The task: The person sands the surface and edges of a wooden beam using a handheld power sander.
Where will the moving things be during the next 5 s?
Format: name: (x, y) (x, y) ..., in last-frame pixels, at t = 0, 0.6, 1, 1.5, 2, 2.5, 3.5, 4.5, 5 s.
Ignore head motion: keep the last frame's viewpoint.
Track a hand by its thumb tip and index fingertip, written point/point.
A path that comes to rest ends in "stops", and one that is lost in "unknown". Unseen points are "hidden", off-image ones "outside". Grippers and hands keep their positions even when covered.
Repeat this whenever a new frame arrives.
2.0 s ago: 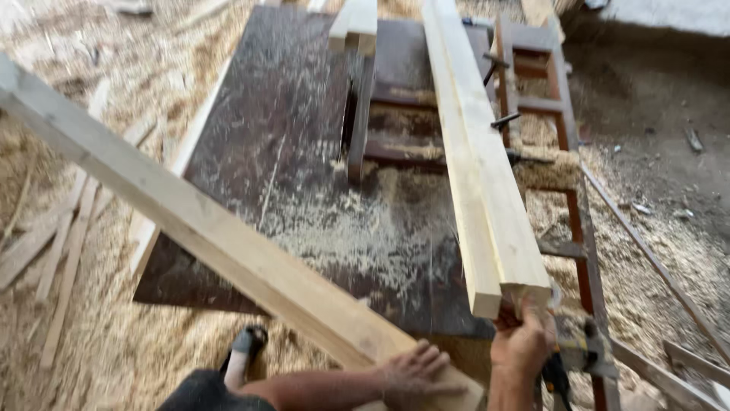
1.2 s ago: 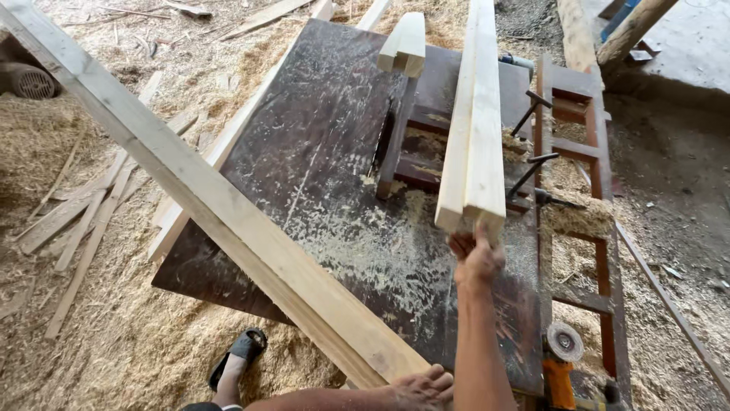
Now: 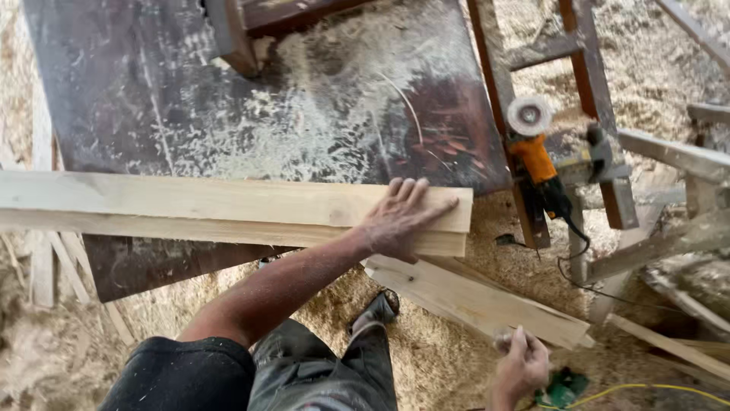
long pale rebated wooden beam with knots: (148, 205) (255, 178) (259, 144) (220, 189) (226, 186) (226, 217) (282, 195) (318, 200) (329, 192)
orange and black handheld disc sander: (536, 158) (536, 158) (536, 158) (551, 206) (607, 404) outside outside outside outside
left hand: (418, 281)/(459, 214) (541, 209)/(575, 140) (417, 158)/(390, 98) (401, 180)/(370, 132) (410, 198)/(382, 132) (363, 233)/(345, 155) (292, 241)/(304, 167) (414, 234)/(429, 174) (371, 281)/(369, 227)
right hand: (524, 340)/(519, 341) (475, 360)/(475, 357) (536, 279)/(558, 275) (523, 215)/(554, 208) (539, 382)/(560, 373) outside/(548, 397) (433, 407)/(455, 395) outside (521, 397)/(534, 365)

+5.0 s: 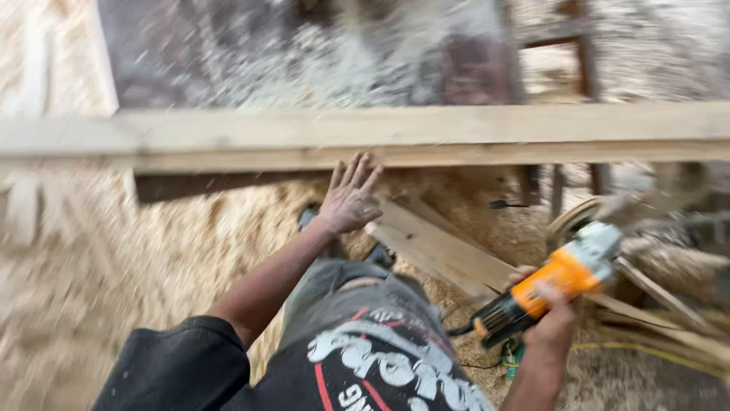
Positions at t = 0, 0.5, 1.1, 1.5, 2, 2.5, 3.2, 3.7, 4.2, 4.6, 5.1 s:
long pale rebated wooden beam with knots: (319, 137) (183, 171) (183, 171) (218, 165) (206, 169) (206, 166) (215, 166) (219, 165) (238, 164) (240, 161) (249, 165)
orange and black handheld disc sander: (553, 282) (380, 175) (358, 194) (424, 174) (328, 182) (195, 187) (289, 170) (332, 165) (389, 158) (426, 159) (470, 150)
left hand: (382, 216)/(379, 162) (353, 265)/(371, 229) (303, 259)/(312, 236) (117, 155)/(90, 153) (110, 156)/(96, 152) (125, 166)/(107, 158) (120, 164)/(106, 157) (117, 162)/(103, 154) (112, 160)/(99, 154) (107, 157)/(94, 151) (107, 157)/(96, 150)
right hand: (540, 286)/(546, 262) (381, 179)/(388, 162) (359, 196)/(379, 175) (414, 178)/(438, 166) (330, 198)/(348, 177) (216, 208)/(229, 174) (297, 193)/(314, 165) (337, 188)/(356, 160) (389, 183)/(410, 160) (421, 181)/(442, 159) (463, 175)/(482, 152)

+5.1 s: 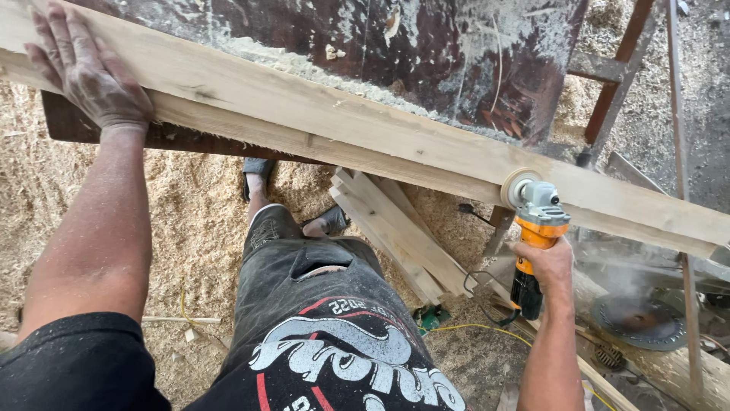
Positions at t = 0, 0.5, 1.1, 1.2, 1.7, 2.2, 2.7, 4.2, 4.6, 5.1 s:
long pale rebated wooden beam with knots: (274, 110) (276, 109) (269, 104) (268, 100) (245, 95) (222, 91) (196, 85) (203, 76) (261, 96) (340, 137)
orange and black handheld disc sander: (536, 234) (562, 233) (565, 225) (549, 210) (492, 183) (420, 147) (367, 122) (457, 172) (547, 218) (474, 203)
left hand: (91, 33)/(59, 4) (93, 28)/outside (98, 27)/outside (95, 28)/outside (110, 38)/(81, 8) (135, 47)/(100, 17) (139, 50)/(93, 20) (176, 55)/(122, 7) (176, 51)/outside (392, 204)/(413, 114)
right hand: (513, 245)/(531, 228) (541, 241)/(556, 229) (546, 224)/(562, 221) (529, 213)/(544, 207) (470, 194)/(492, 180) (401, 169)/(425, 145) (351, 148)/(373, 118) (434, 183)/(455, 171) (528, 217)/(544, 222) (463, 221)/(483, 208)

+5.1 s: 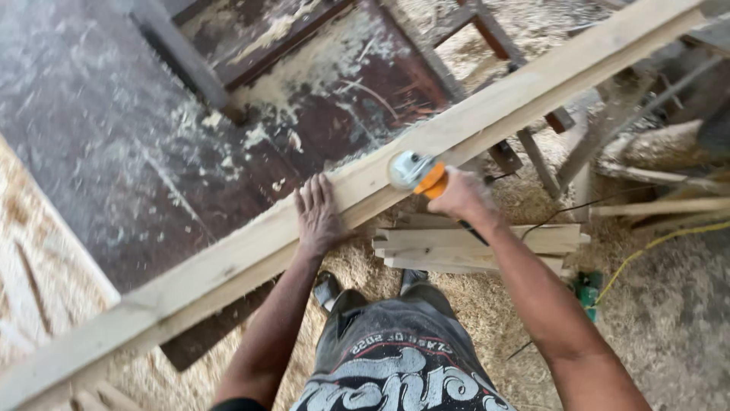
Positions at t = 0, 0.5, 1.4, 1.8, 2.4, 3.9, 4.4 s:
long pale rebated wooden beam with knots: (279, 237) (262, 250) (242, 250) (257, 239) (275, 229) (285, 217) (278, 220)
orange and black handheld disc sander: (433, 183) (423, 200) (455, 177) (507, 149) (572, 125) (483, 149) (398, 165)
left hand: (370, 241)/(323, 176) (339, 251)/(311, 192) (313, 178)/(298, 190) (309, 179)/(296, 191) (309, 182)/(297, 194) (302, 178)/(293, 189) (296, 185)/(290, 172)
right hand: (435, 203)/(449, 177) (421, 222)/(431, 196) (453, 198)/(457, 169) (502, 168)/(509, 148) (562, 146)/(571, 128) (487, 172)/(486, 150) (408, 185)/(408, 161)

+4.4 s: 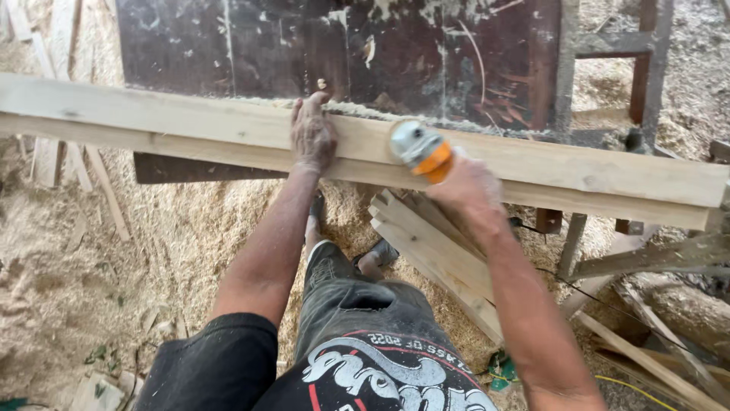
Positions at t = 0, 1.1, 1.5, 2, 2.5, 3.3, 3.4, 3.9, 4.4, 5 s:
long pale rebated wooden beam with knots: (285, 137) (298, 144) (304, 143) (302, 143) (301, 147) (291, 146) (291, 144) (276, 140) (269, 141) (293, 143)
orange and black handheld disc sander: (435, 162) (632, 205) (696, 223) outside outside (654, 194) (638, 191) (537, 174) (434, 156) (474, 158)
left hand: (324, 114)/(326, 97) (333, 114)/(325, 120) (333, 114)/(324, 120) (330, 112)/(320, 120) (328, 115)/(318, 125) (323, 114)/(316, 122) (322, 113)/(316, 120) (316, 110)/(312, 119) (324, 121)/(320, 104) (345, 136)/(297, 110)
right hand: (430, 189)/(448, 164) (607, 222)/(634, 208) (661, 231)/(692, 223) (713, 233)/outside (703, 214)/outside (623, 202)/(659, 193) (609, 201)/(643, 189) (513, 190)/(540, 172) (418, 180)/(439, 153) (465, 182)/(480, 166)

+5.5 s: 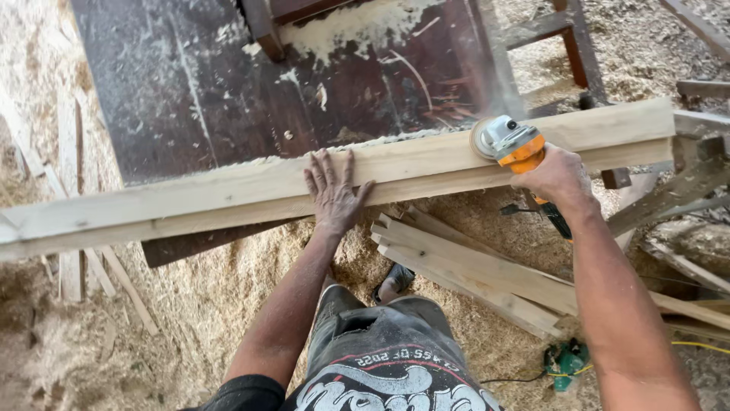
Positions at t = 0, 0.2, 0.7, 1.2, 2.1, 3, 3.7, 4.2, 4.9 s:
long pale rebated wooden beam with knots: (279, 190) (273, 190) (274, 187) (280, 185) (262, 195) (254, 182) (277, 171) (246, 185) (355, 187)
orange and black handheld disc sander: (524, 158) (550, 155) (666, 171) (678, 187) (522, 178) (347, 200) (565, 219) (491, 362) (513, 384)
left hand: (372, 184)/(345, 152) (364, 186)/(338, 153) (359, 189)/(336, 154) (361, 188)/(337, 153) (345, 196)/(315, 163) (265, 213)/(225, 172) (245, 221)/(221, 159) (236, 228)/(237, 162) (406, 206)/(439, 154)
right hand: (513, 184)/(532, 164) (537, 182)/(556, 161) (641, 182)/(673, 183) (651, 194)/(683, 199) (507, 196)/(528, 181) (342, 222)/(358, 193) (541, 218)/(580, 218) (486, 344)/(491, 348) (513, 375)/(518, 374)

